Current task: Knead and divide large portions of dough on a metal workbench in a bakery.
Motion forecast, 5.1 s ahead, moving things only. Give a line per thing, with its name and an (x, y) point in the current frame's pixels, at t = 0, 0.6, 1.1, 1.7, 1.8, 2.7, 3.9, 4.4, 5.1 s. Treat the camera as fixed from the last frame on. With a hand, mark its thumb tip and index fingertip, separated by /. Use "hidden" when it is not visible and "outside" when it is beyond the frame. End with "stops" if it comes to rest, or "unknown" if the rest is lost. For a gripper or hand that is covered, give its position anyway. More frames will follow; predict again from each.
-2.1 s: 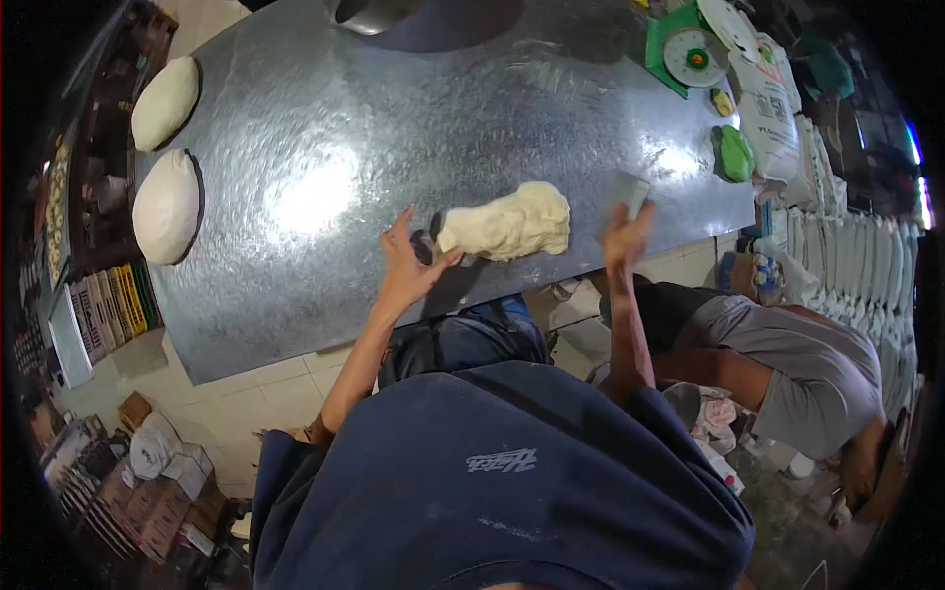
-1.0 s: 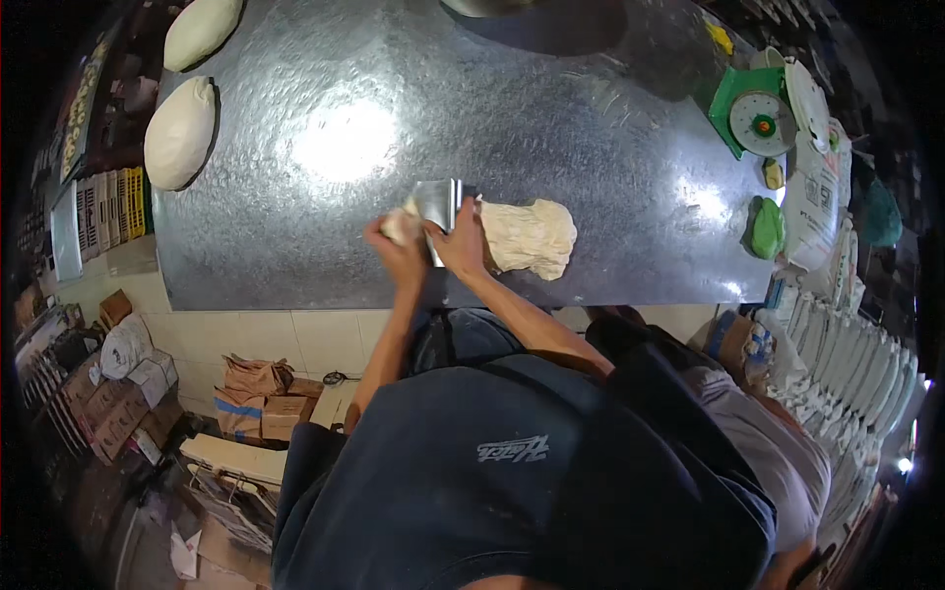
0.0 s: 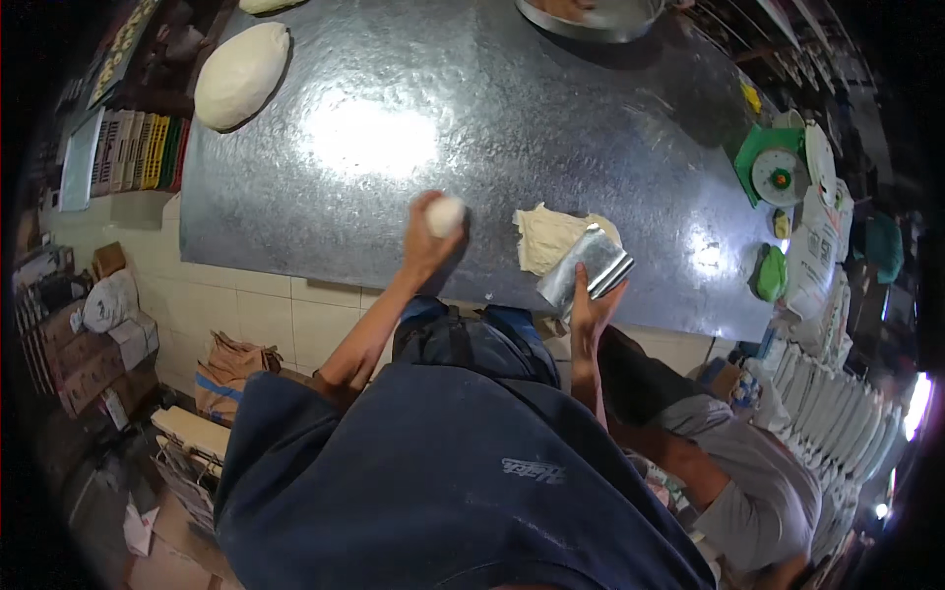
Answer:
metal dough scraper: (585, 268) (545, 221) (554, 214) (582, 242) (565, 231) (599, 242) (542, 236) (580, 244) (586, 281)
small dough ball: (444, 217) (510, 200) (405, 194) (482, 203) (506, 200) (487, 234) (357, 186) stops
small dough ball: hidden hidden hidden hidden hidden hidden (500, 239) (446, 185) (437, 234)
left hand: (464, 232)/(454, 205) (518, 204)/(502, 181) (397, 167)/(395, 166) (503, 213)/(487, 187) (517, 213)/(496, 186) (498, 236)/(495, 218) (492, 254)/(477, 231) (451, 170)/(436, 168) (448, 227)/(440, 205)
right hand: (581, 268)/(612, 261) (539, 226)/(562, 216) (546, 218)/(576, 209) (578, 248)/(610, 230) (560, 246)/(589, 226) (590, 244)/(622, 238) (531, 248)/(559, 237) (575, 247)/(607, 240) (583, 277)/(613, 272)

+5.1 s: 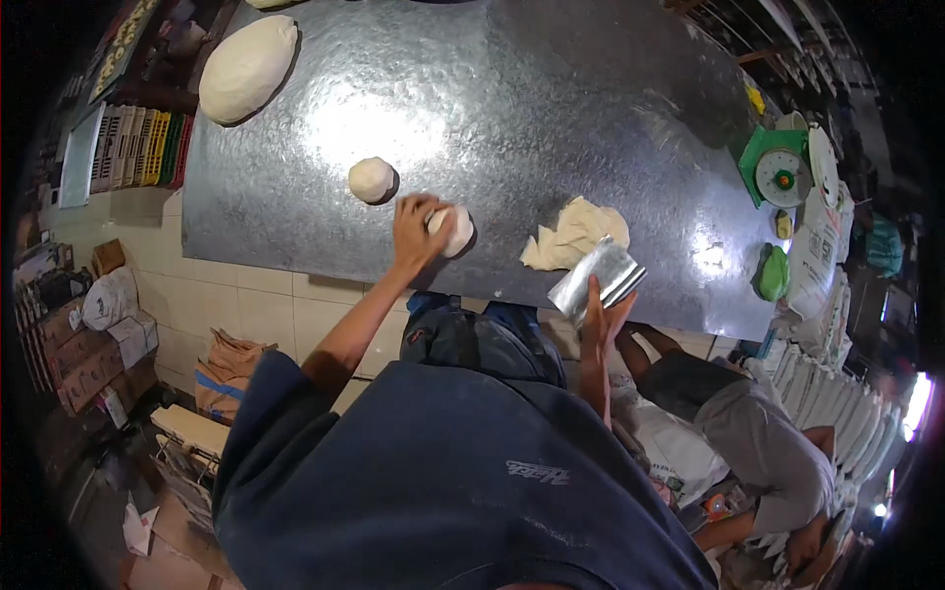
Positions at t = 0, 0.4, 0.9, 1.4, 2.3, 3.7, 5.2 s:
metal dough scraper: (596, 280) (591, 286) (615, 255) (537, 242) (614, 278) (549, 232) (541, 236)
small dough ball: (450, 229) (443, 227) (370, 173) (508, 253) (490, 236) (384, 153) (384, 153)
small dough ball: hidden hidden hidden hidden hidden (522, 251) (486, 238)
left hand: (461, 222)/(454, 200) (454, 239)/(438, 205) (382, 163)/(356, 158) (509, 256)/(490, 235) (498, 240)/(486, 214) (519, 261)/(504, 253) (489, 243)/(453, 222)
right hand: (595, 276)/(624, 272) (586, 282)/(614, 275) (611, 261)/(642, 250) (533, 261)/(551, 244) (610, 281)/(637, 268) (543, 253)/(566, 237) (544, 244)/(568, 222)

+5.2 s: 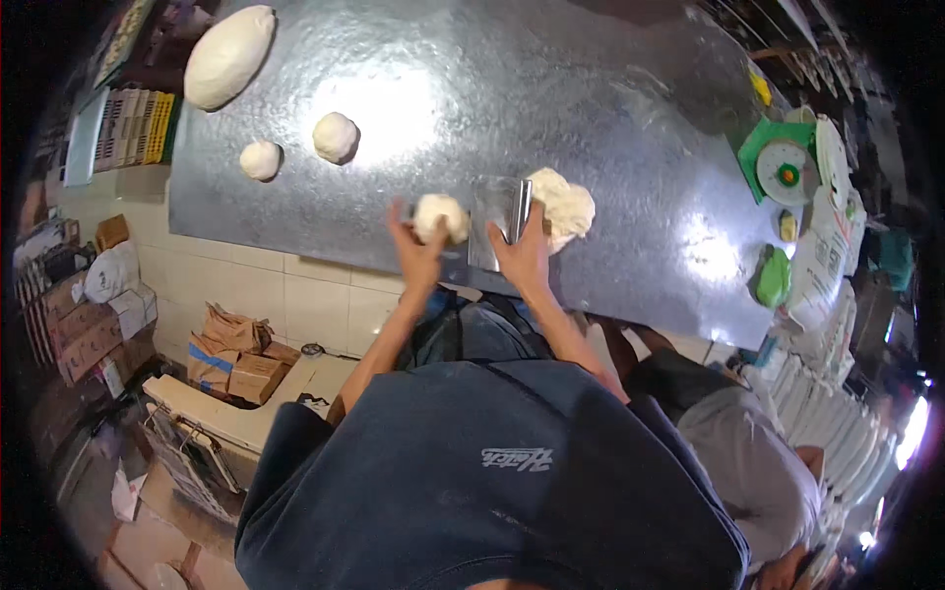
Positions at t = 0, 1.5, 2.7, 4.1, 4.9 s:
metal dough scraper: (501, 218) (581, 142) (585, 243) (545, 210) (552, 190)
small dough ball: (440, 220) (247, 221) stops
small dough ball: hidden hidden (473, 228) (484, 202) (427, 205)
left hand: (445, 225)/(411, 202) (562, 153)/(571, 143) (475, 214)/(461, 201) (481, 213)/(459, 176) (430, 218)/(415, 186)
right hand: (503, 228)/(531, 205) (562, 161)/(591, 161) (577, 239)/(612, 236) (546, 217)/(568, 193) (542, 195)/(580, 178)

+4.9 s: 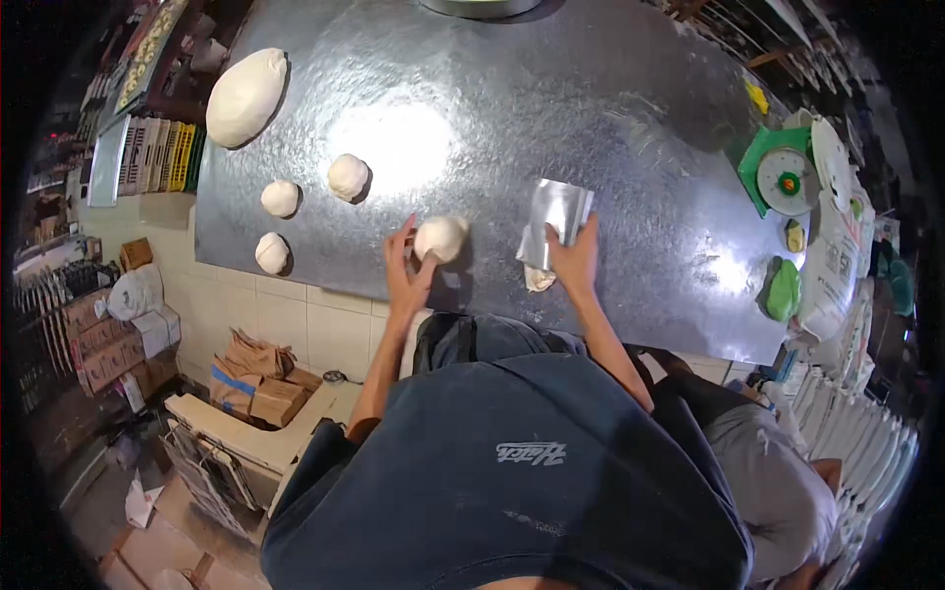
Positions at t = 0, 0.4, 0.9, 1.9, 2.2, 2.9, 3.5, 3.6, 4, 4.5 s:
metal dough scraper: (555, 221) (548, 242) (561, 239) (581, 272) (600, 280) (553, 185) (572, 241) (618, 263) (681, 313) (719, 234)
rough slab of dough: (542, 265) (542, 265) (542, 265) (542, 265) (542, 265) (525, 257) (470, 224) (534, 211) (750, 274) (750, 274)
small dough ball: (439, 239) (430, 241) (501, 241) (479, 262) (341, 232) (321, 240) stops
left hand: (441, 251)/(427, 221) (438, 229)/(431, 217) (495, 230)/(492, 222) (486, 259)/(478, 239) (360, 231)/(338, 223) (504, 265)/(501, 247) (475, 224)/(441, 195) (547, 224)/(517, 176) (672, 258)/(669, 244) (369, 243)/(364, 234)
right hand: (545, 226)/(583, 208) (550, 242)/(592, 226) (559, 246)/(584, 229) (580, 271)/(618, 267) (596, 276)/(639, 274) (539, 205)/(561, 187) (522, 233)/(557, 233) (571, 247)/(598, 258) (660, 296)/(665, 308) (673, 236)/(675, 236)

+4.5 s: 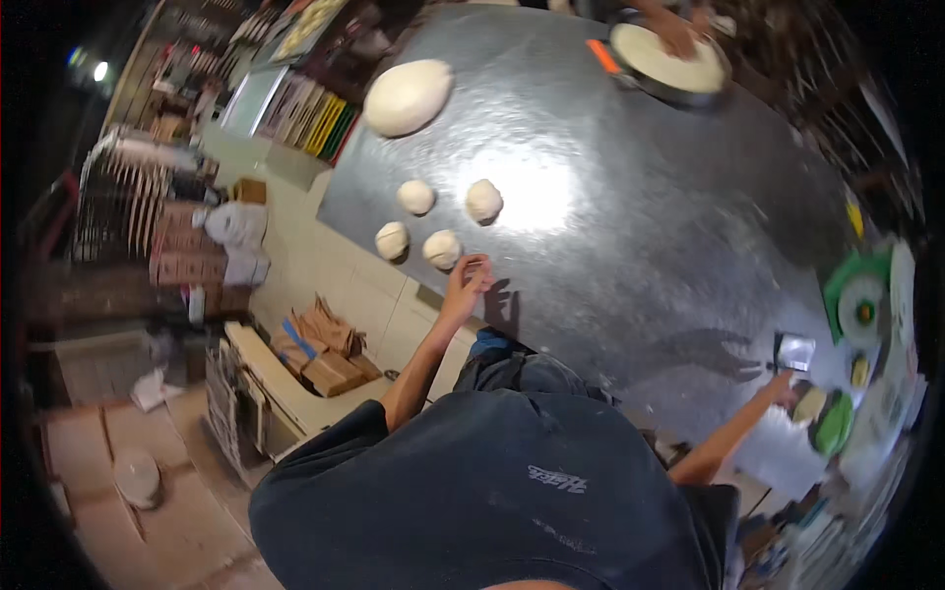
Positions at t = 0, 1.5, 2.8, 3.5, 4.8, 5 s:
small dough ball: (393, 240) (373, 223) (369, 223) (361, 226) (358, 186) (370, 223)
small dough ball: (442, 249) (517, 305) (511, 315) (525, 329) (549, 292) (483, 301)
left hand: (486, 267)/(484, 259) (378, 216)/(378, 215) (375, 210)/(371, 212) (362, 213)/(358, 209) (365, 182)/(359, 179) (379, 223)/(369, 211)
right hand: (752, 347)/(754, 347) (532, 303)/(556, 301) (519, 304)/(527, 312) (544, 320)/(557, 324) (559, 289)/(569, 290) (493, 305)/(504, 299)

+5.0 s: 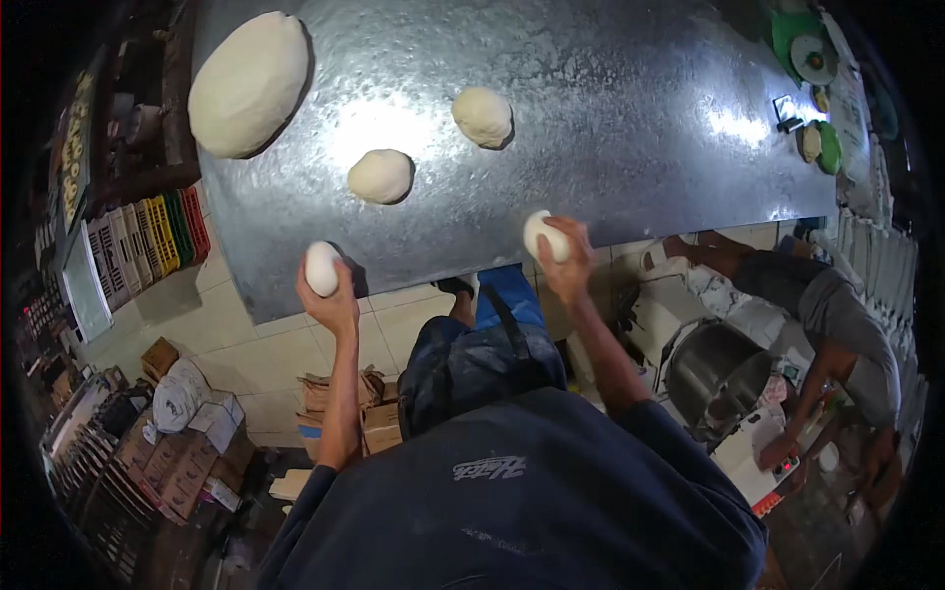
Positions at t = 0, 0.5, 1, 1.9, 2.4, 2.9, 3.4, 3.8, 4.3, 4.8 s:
small dough ball: (381, 177) (381, 177) (381, 177) (381, 177) (291, 228) (335, 255) (290, 229) (323, 261) (282, 243) (314, 249)
small dough ball: (481, 117) (481, 117) (481, 117) (481, 117) (594, 147) (562, 199) (579, 186) (561, 225) (604, 187) (579, 214)
small dough ball: (322, 268) (307, 261) (322, 243) (424, 237) stops
small dough ball: (545, 236) (575, 220) (540, 207) (476, 233) stops
left hand: (330, 259)/(303, 257) (323, 245)/(284, 244) (334, 234)/(305, 235) (409, 224)/(347, 200) (314, 223)/(277, 226) (323, 225)/(315, 232) (297, 214)/(280, 209) (330, 227)/(320, 234) (285, 225)/(270, 222) (305, 231)/(305, 238)
right hand: (552, 232)/(561, 217) (563, 216)/(601, 199) (541, 213)/(550, 201) (494, 188)/(532, 155) (583, 161)/(611, 146) (546, 171)/(566, 174) (571, 183)/(597, 170) (542, 202)/(560, 202) (596, 177)/(613, 174) (585, 195)/(590, 201)

